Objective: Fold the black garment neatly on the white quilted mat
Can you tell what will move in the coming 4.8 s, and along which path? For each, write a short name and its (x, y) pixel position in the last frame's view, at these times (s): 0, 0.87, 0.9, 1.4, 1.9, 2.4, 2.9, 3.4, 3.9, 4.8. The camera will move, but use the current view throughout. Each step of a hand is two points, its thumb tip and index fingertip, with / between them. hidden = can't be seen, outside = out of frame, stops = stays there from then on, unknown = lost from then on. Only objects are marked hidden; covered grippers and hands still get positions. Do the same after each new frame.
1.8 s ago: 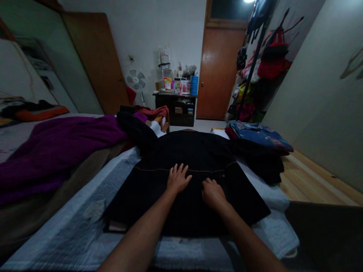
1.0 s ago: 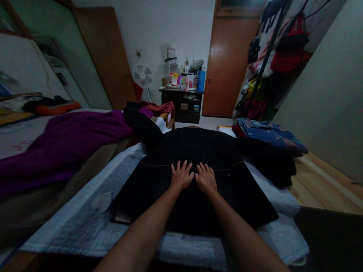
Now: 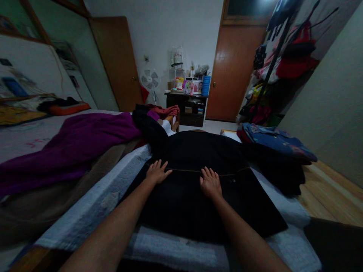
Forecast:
left hand: (172, 171)/(167, 163) (186, 180)/(184, 170) (186, 181)/(184, 170) unknown
right hand: (201, 178)/(202, 169) (201, 178)/(203, 169) (201, 178)/(204, 169) (200, 178)/(205, 169) (201, 178)/(199, 168) (205, 178)/(205, 173) (192, 179)/(193, 169) (201, 183)/(207, 174) (197, 194)/(200, 182) (198, 194)/(200, 182)

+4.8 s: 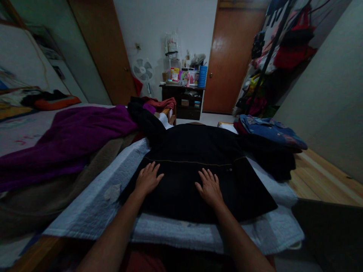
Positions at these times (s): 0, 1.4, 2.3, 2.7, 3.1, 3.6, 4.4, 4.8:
left hand: (161, 174)/(158, 165) (195, 196)/(194, 180) (195, 195)/(194, 180) (195, 195)/(194, 180) (229, 209)/(232, 194) (237, 214)/(236, 197) (240, 205)/(242, 191) (198, 172)/(197, 163)
right hand: (197, 183)/(199, 172) (222, 186)/(221, 177) (251, 181)/(250, 172) (260, 190)/(255, 174) (258, 188)/(254, 174) (262, 190)/(257, 177) (239, 175)/(232, 165) (213, 177)/(209, 168)

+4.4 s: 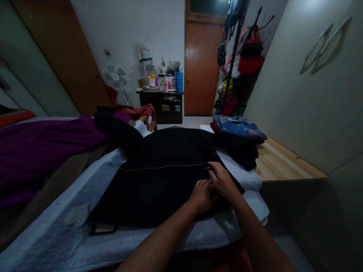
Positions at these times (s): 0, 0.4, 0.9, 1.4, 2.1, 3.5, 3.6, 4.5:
left hand: (217, 198)/(218, 185) (178, 175)/(176, 166) (177, 177)/(173, 166) (174, 168)/(171, 165) (167, 150)/(162, 148) (169, 149)/(169, 144) (169, 149)/(169, 144) (170, 143)/(166, 139)
right hand: (211, 171)/(206, 163) (192, 177)/(188, 169) (172, 162)/(170, 157) (179, 159)/(180, 153) (179, 159)/(180, 153) (173, 147)/(175, 142) (174, 145)/(177, 141) (175, 144)/(178, 140)

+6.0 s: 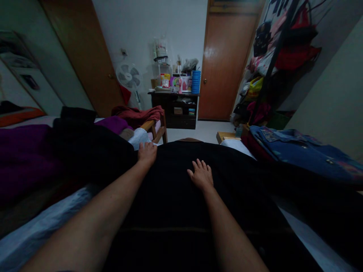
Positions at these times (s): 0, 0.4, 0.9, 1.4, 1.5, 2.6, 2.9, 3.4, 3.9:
left hand: (155, 150)/(157, 149) (186, 163)/(183, 155) (186, 162)/(183, 154) (190, 166)/(187, 159) (190, 166)/(187, 159) unknown
right hand: (188, 170)/(193, 162) (190, 168)/(195, 162) (197, 168)/(202, 161) (197, 169)/(196, 162) (196, 169)/(196, 161) (195, 154)/(199, 147) (197, 154)/(202, 147) (195, 154)/(195, 149) (192, 154)/(190, 149)

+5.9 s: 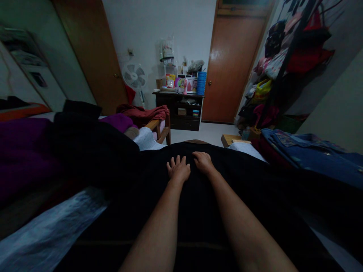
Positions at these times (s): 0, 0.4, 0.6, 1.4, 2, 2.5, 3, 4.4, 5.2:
left hand: (189, 165)/(185, 157) (189, 165)/(185, 157) (189, 165)/(185, 157) (191, 166)/(193, 158) (201, 170)/(197, 159) unknown
right hand: (195, 159)/(191, 155) (195, 159)/(197, 152) (197, 157)/(203, 150) (201, 156)/(206, 150) (209, 155)/(215, 151) (209, 156)/(218, 154) (213, 155)/(217, 151) (216, 177)/(223, 170) (203, 181)/(201, 171)

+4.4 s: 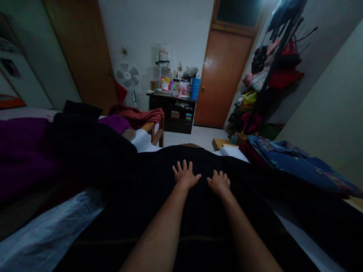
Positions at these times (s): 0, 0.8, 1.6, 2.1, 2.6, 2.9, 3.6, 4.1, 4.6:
left hand: (200, 174)/(190, 163) (191, 168)/(184, 160) (155, 159)/(152, 152) (165, 159)/(168, 157) (173, 165)/(167, 158) unknown
right hand: (208, 178)/(214, 172) (196, 182)/(195, 173) stops

